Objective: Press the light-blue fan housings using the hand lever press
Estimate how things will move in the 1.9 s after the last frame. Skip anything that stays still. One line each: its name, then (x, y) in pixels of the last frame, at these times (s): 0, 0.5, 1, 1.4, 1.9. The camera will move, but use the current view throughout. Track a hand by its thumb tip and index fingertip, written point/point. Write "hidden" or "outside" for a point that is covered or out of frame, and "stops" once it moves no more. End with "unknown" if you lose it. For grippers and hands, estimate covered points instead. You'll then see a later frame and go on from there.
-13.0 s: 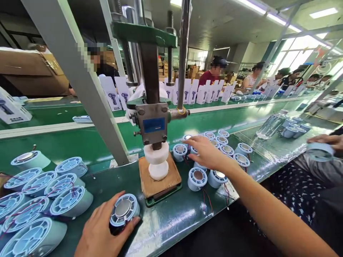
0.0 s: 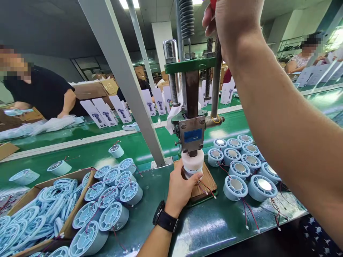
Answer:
press lever with red ball knob: hidden hidden (280, 78) (214, 66) (214, 66)
left hand: (201, 174)/(194, 160) (200, 176)/(185, 153) (199, 177)/(187, 155) (188, 180)/(177, 157) (129, 144)/(126, 140)

